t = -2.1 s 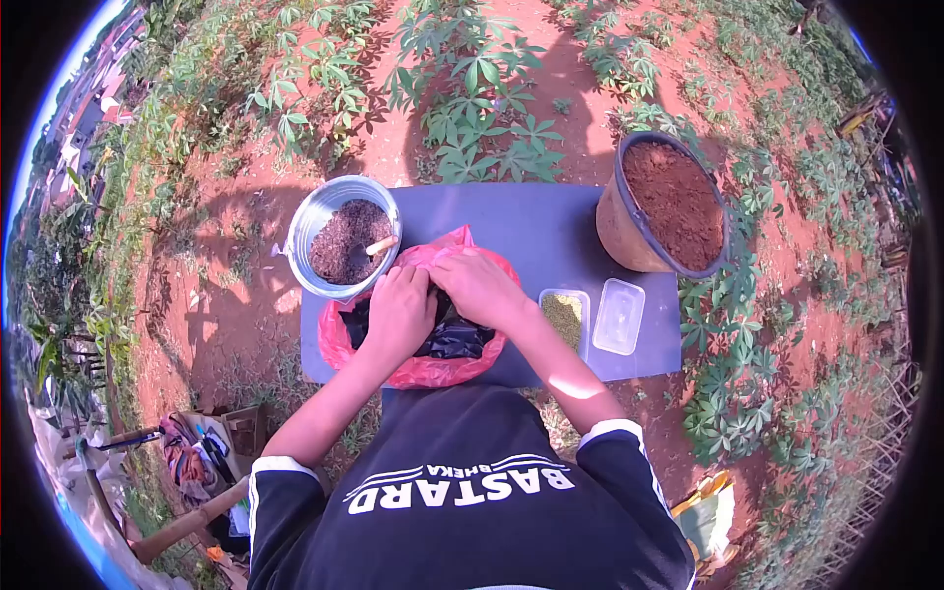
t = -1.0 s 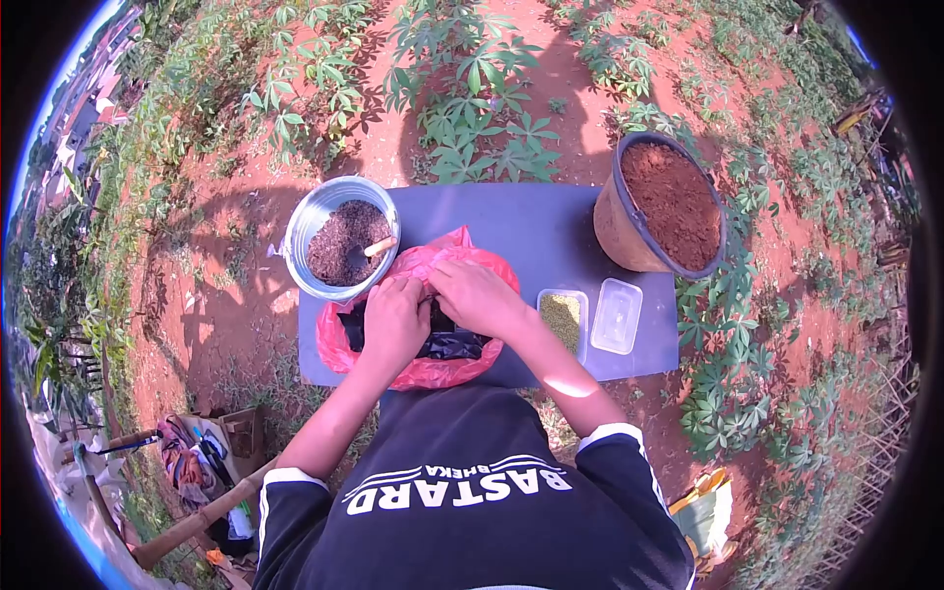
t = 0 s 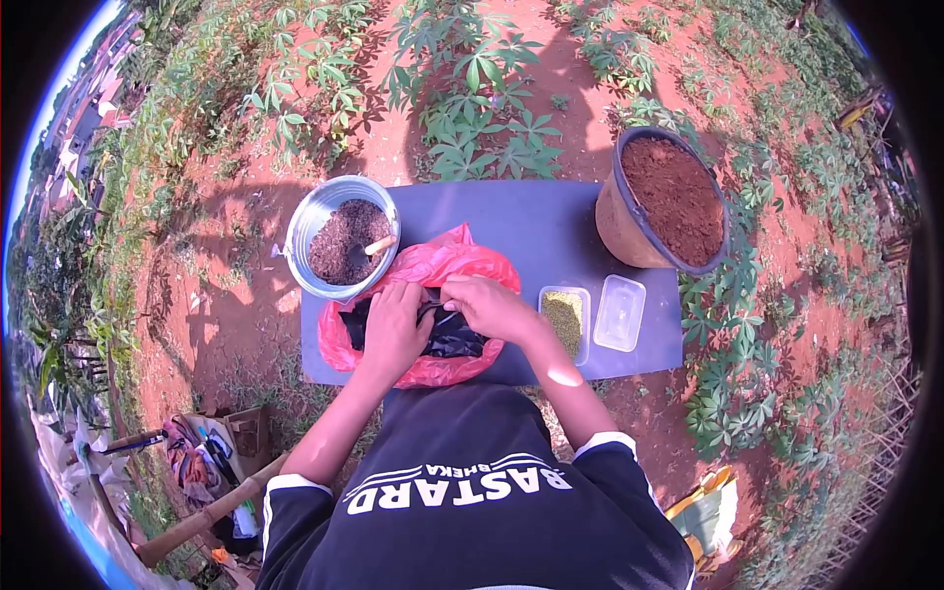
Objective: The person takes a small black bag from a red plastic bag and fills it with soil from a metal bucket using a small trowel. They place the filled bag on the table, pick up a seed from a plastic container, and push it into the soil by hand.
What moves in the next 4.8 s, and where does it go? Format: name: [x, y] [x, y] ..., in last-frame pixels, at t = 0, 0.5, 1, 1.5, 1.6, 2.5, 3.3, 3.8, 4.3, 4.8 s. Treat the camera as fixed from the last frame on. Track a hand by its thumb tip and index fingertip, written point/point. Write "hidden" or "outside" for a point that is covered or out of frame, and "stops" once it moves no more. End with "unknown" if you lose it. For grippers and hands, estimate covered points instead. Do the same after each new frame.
small black planting bag: [437, 308] [440, 302] [432, 308] [440, 309] [441, 308] [440, 316] [423, 306] [426, 308] [414, 303] [414, 313]
left hand: [424, 312]/[417, 306] [428, 302]/[421, 303] [414, 311]/[408, 309] [428, 311]/[420, 309] [428, 310]/[421, 311] [428, 315]/[419, 308] [399, 303]/[391, 306] [412, 300]/[400, 298] [394, 301]/[384, 301] [403, 319]/[388, 309]
right hand: [451, 306]/[452, 301] [442, 305]/[450, 283] [447, 301]/[448, 292] [453, 303]/[453, 287] [452, 312]/[454, 286] [447, 303]/[445, 298] [433, 287]/[436, 279] [433, 292]/[425, 286] [426, 296]/[432, 277] [428, 305]/[427, 300]

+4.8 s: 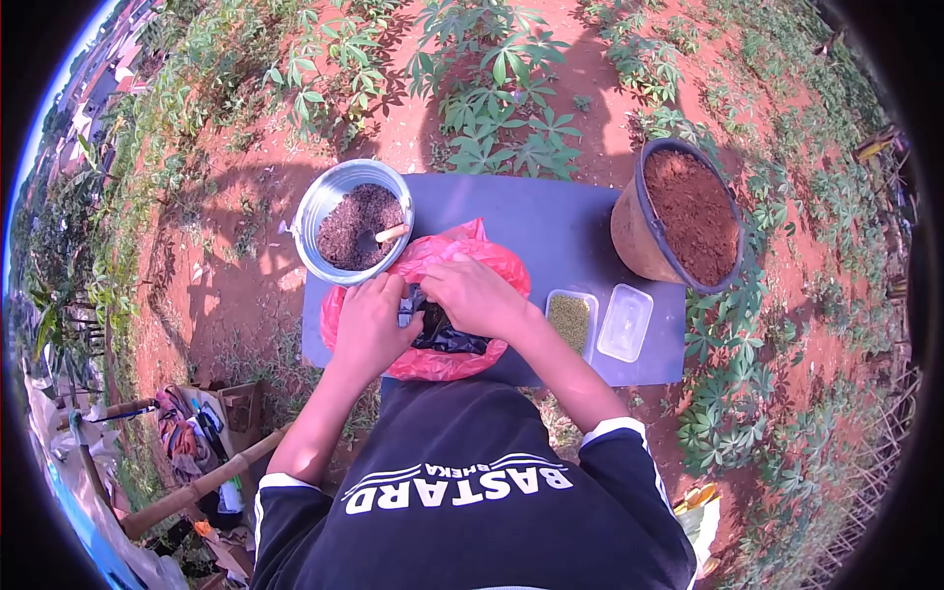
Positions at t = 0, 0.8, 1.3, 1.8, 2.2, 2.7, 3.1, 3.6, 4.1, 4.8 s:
small black planting bag: [423, 308] [433, 302] [431, 310] [442, 302] [429, 306] [442, 313] [442, 303] [437, 309] [443, 305] [431, 286]
left hand: [412, 314]/[397, 302] [410, 303]/[399, 307] [423, 305]/[408, 299] [423, 299]/[409, 302] [409, 305]/[397, 311] [434, 298]/[418, 287] [425, 291]/[414, 293] [417, 306]/[405, 310] [393, 256]/[411, 252] [415, 267]/[453, 267]
right hand: [439, 301]/[437, 296] [443, 295]/[453, 282] [445, 298]/[434, 291] [449, 292]/[457, 274] [441, 291]/[443, 282] [446, 294]/[440, 285] [448, 289]/[450, 276] [451, 293]/[444, 286] [451, 286]/[434, 278] [448, 322]/[453, 274]

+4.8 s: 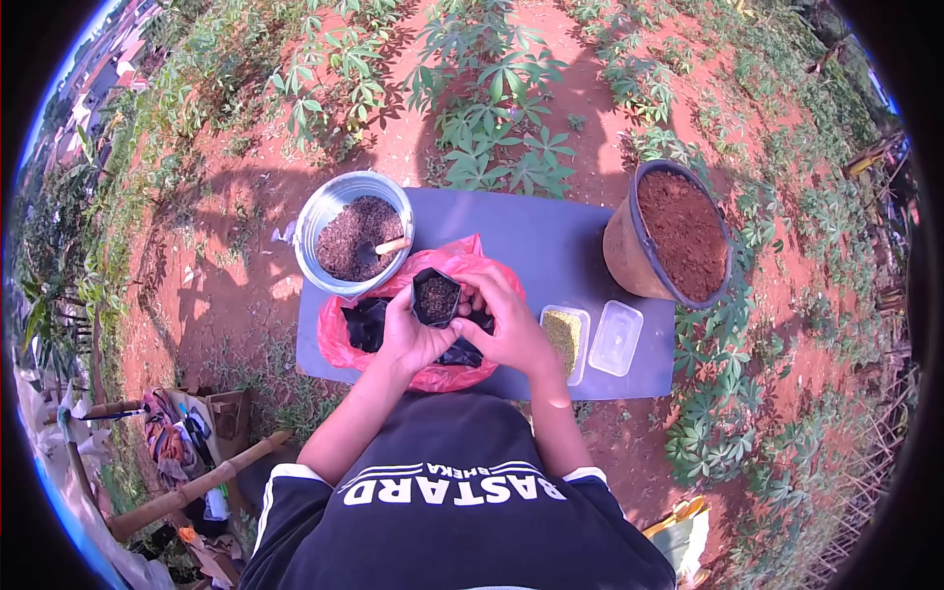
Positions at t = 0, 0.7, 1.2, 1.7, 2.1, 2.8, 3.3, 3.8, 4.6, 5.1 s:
small black planting bag: [435, 298] [401, 269] [313, 255] [274, 263] [270, 256] [268, 252] [263, 251] [272, 251] [295, 252] [309, 261]
small trowel with wooden handle: [381, 249] [381, 249] [381, 249] [374, 252] [362, 249] [366, 250] [362, 245] [306, 210] [267, 207] [303, 217]
left hand: [419, 279]/[456, 280] [385, 262]/[413, 252] [300, 245]/[320, 238] [264, 251]/[278, 245] [264, 246]/[276, 240] [257, 238]/[271, 239] [254, 238]/[266, 236] [257, 239]/[270, 232] [277, 241]/[295, 227] [290, 242]/[308, 228]
right hand: [452, 332]/[457, 286] [421, 305]/[429, 264] [373, 272]/[374, 250] [384, 252]/[379, 239] [373, 254]/[372, 249] [381, 254]/[375, 249] [373, 249]/[370, 244] [325, 205]/[313, 202] [291, 207]/[280, 187] [338, 212]/[333, 205]

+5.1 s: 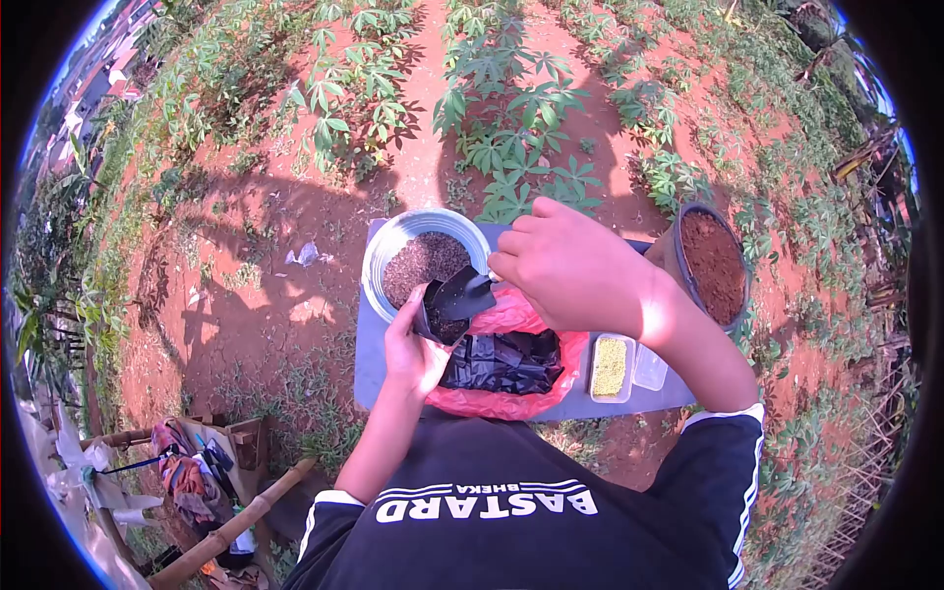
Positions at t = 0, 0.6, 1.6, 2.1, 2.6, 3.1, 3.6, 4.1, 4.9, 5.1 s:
small black planting bag: [440, 316] [400, 306] [333, 305] [331, 302] [336, 305] [360, 301] [358, 304] [354, 316] [348, 321] [342, 324]
small trowel with wooden handle: [479, 283] [421, 264] [440, 293] [436, 293] [439, 276] [395, 268] [351, 285] [350, 287] [349, 270] [400, 249]
left hand: [414, 294]/[435, 281] [372, 286]/[392, 269] [310, 293]/[330, 285] [309, 289]/[327, 283] [316, 290]/[331, 284] [339, 288]/[354, 281] [337, 289]/[354, 278] [335, 298]/[352, 289] [325, 303]/[344, 298] [318, 310]/[335, 301]
right hand: [531, 285]/[520, 276] [476, 263]/[462, 253] [460, 297]/[455, 293] [452, 294]/[450, 292] [465, 280]/[455, 273] [434, 270]/[420, 261] [388, 290]/[381, 279] [397, 287]/[380, 272] [398, 272]/[379, 261] [439, 251]/[430, 244]

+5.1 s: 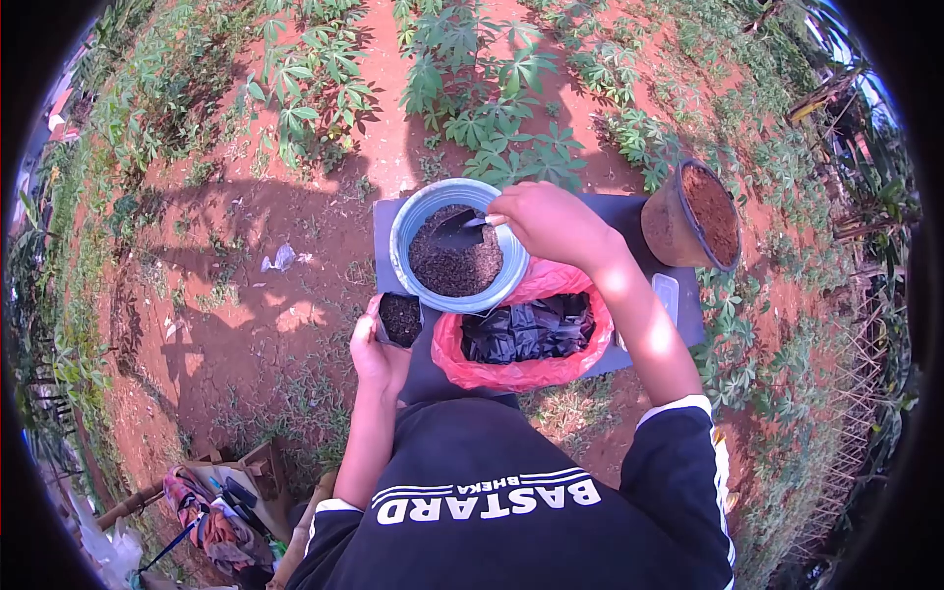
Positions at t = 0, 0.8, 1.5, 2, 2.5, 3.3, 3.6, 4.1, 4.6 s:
small black planting bag: [400, 320] [372, 323] [369, 324] [420, 318] [445, 330] [478, 272] [474, 263] [477, 261] [485, 268]
small trowel with wooden handle: [472, 224] [450, 252] [449, 244] [462, 245] [479, 248] [511, 242] [517, 239] [526, 244] [531, 251]
left hand: [367, 310]/[386, 296] [344, 316]/[360, 302] [340, 317]/[354, 302] [389, 311]/[407, 296] [418, 332]/[433, 316] [455, 270]/[470, 251] [453, 261]/[469, 243] [451, 255]/[470, 239] [462, 261]/[476, 246]
right hand: [513, 223]/[499, 216] [460, 257]/[462, 250] [461, 252]/[463, 246] [479, 254]/[478, 246] [498, 259]/[493, 250] [531, 255]/[523, 237] [538, 259]/[532, 235] [546, 259]/[542, 238] [553, 268]/[548, 246]

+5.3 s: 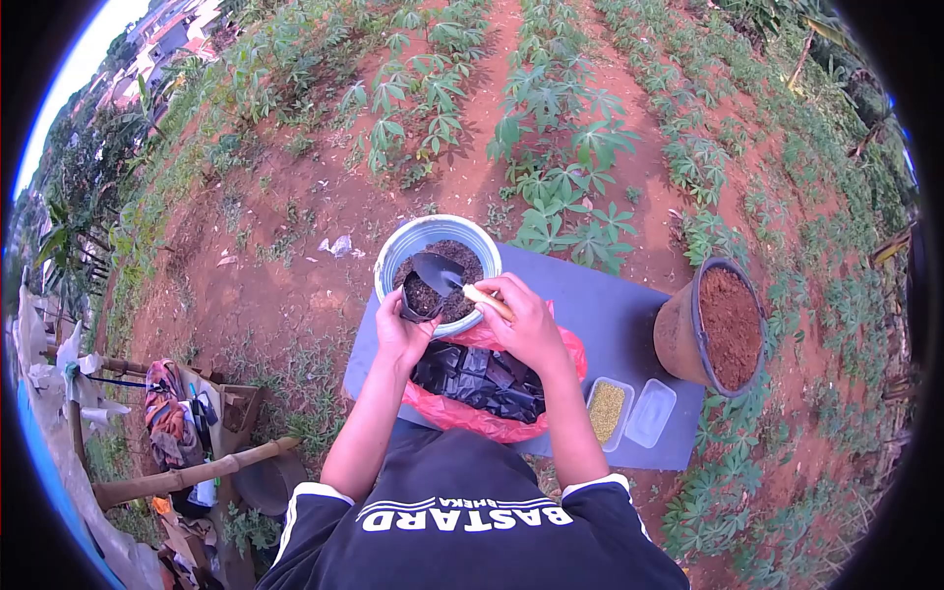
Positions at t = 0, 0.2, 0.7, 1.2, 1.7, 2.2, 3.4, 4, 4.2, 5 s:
small black planting bag: [420, 299] [416, 303] [417, 311] [418, 310] [411, 301] [368, 295] [339, 298] [339, 295] [345, 291] [355, 277]
small trowel with wooden handle: [460, 286] [464, 298] [465, 320] [466, 322] [459, 305] [440, 277] [435, 296] [435, 295] [433, 292] [381, 290]
left hand: [399, 287]/[418, 276] [394, 290]/[413, 279] [395, 297]/[410, 288] [398, 296]/[410, 289] [391, 289]/[404, 281] [349, 288]/[364, 280] [324, 285]/[337, 282] [324, 283]/[338, 278] [329, 278]/[344, 274] [340, 264]/[352, 261]
right hand: [481, 309]/[483, 290] [490, 314]/[489, 300] [491, 335]/[488, 322] [496, 335]/[491, 324] [486, 320]/[483, 308] [460, 290]/[454, 274] [448, 307]/[450, 301] [452, 315]/[449, 304] [452, 313]/[450, 301] [404, 311]/[404, 296]

